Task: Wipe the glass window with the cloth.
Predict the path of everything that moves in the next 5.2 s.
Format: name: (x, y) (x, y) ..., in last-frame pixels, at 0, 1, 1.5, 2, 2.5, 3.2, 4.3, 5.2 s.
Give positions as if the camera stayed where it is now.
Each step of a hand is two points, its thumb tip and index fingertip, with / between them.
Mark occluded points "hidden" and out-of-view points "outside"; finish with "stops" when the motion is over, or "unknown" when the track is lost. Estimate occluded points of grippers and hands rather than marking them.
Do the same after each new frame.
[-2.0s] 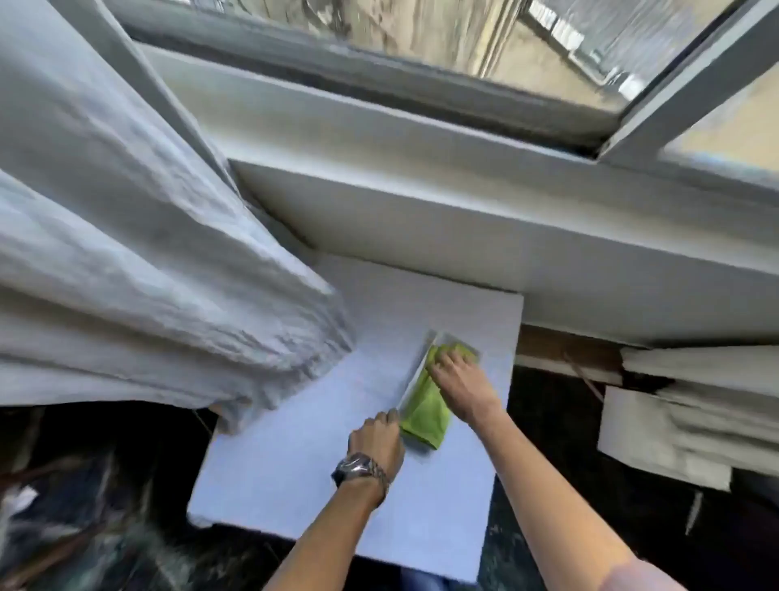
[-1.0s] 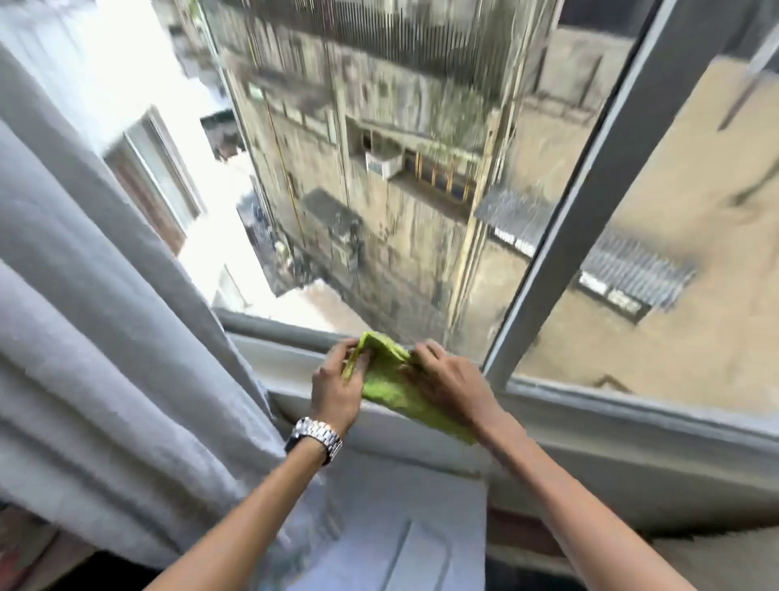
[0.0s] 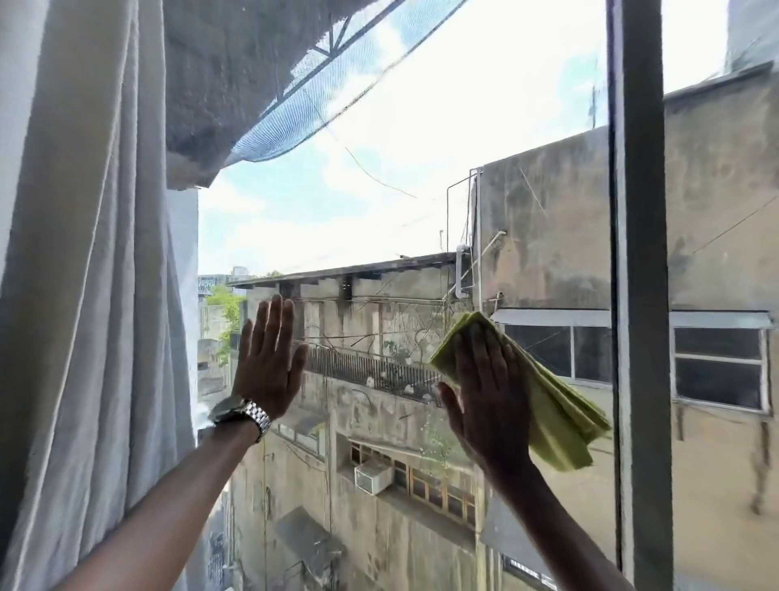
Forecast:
green cleaning cloth: (523, 388) (422, 369) (449, 418) (462, 412) (499, 408) (380, 363) (441, 455) (431, 425)
right hand: (440, 377)/(466, 337) (331, 416)/(359, 337) (381, 481)/(376, 402) (428, 384)/(428, 350) (444, 386)/(455, 366) (328, 364)/(348, 312) (395, 476)/(414, 400) (404, 410)/(416, 366)

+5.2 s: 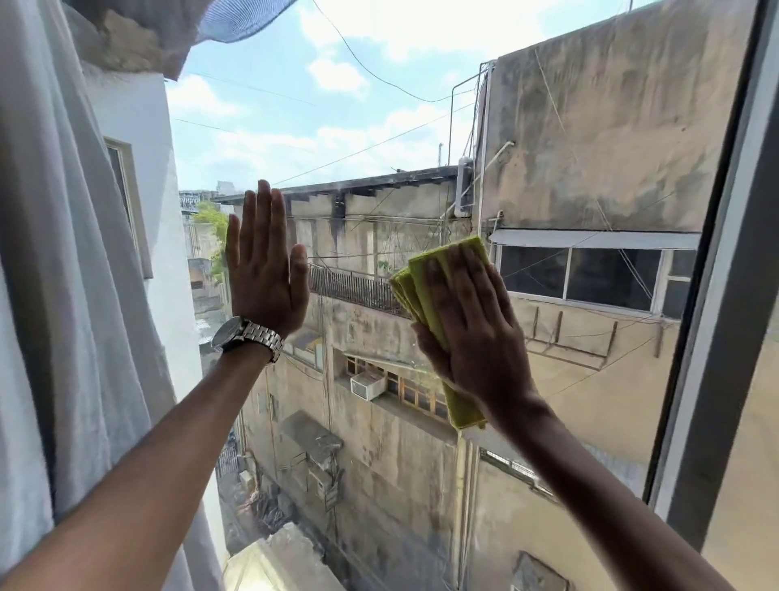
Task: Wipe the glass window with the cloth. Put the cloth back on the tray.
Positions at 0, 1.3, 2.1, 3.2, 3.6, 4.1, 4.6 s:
green cleaning cloth: (453, 329) (476, 409) (395, 352) (475, 333) (382, 364) (398, 388) outside
left hand: (293, 244)/(269, 193) (296, 248)/(267, 198) (293, 247)/(268, 197) (289, 249)/(268, 197) (291, 245)/(276, 207) (386, 393)/(389, 382) outside
right hand: (419, 312)/(437, 258) (449, 395)/(448, 350) (369, 338)/(373, 285) (440, 325)/(459, 263) (360, 364)/(346, 303) (417, 389)/(454, 338) outside

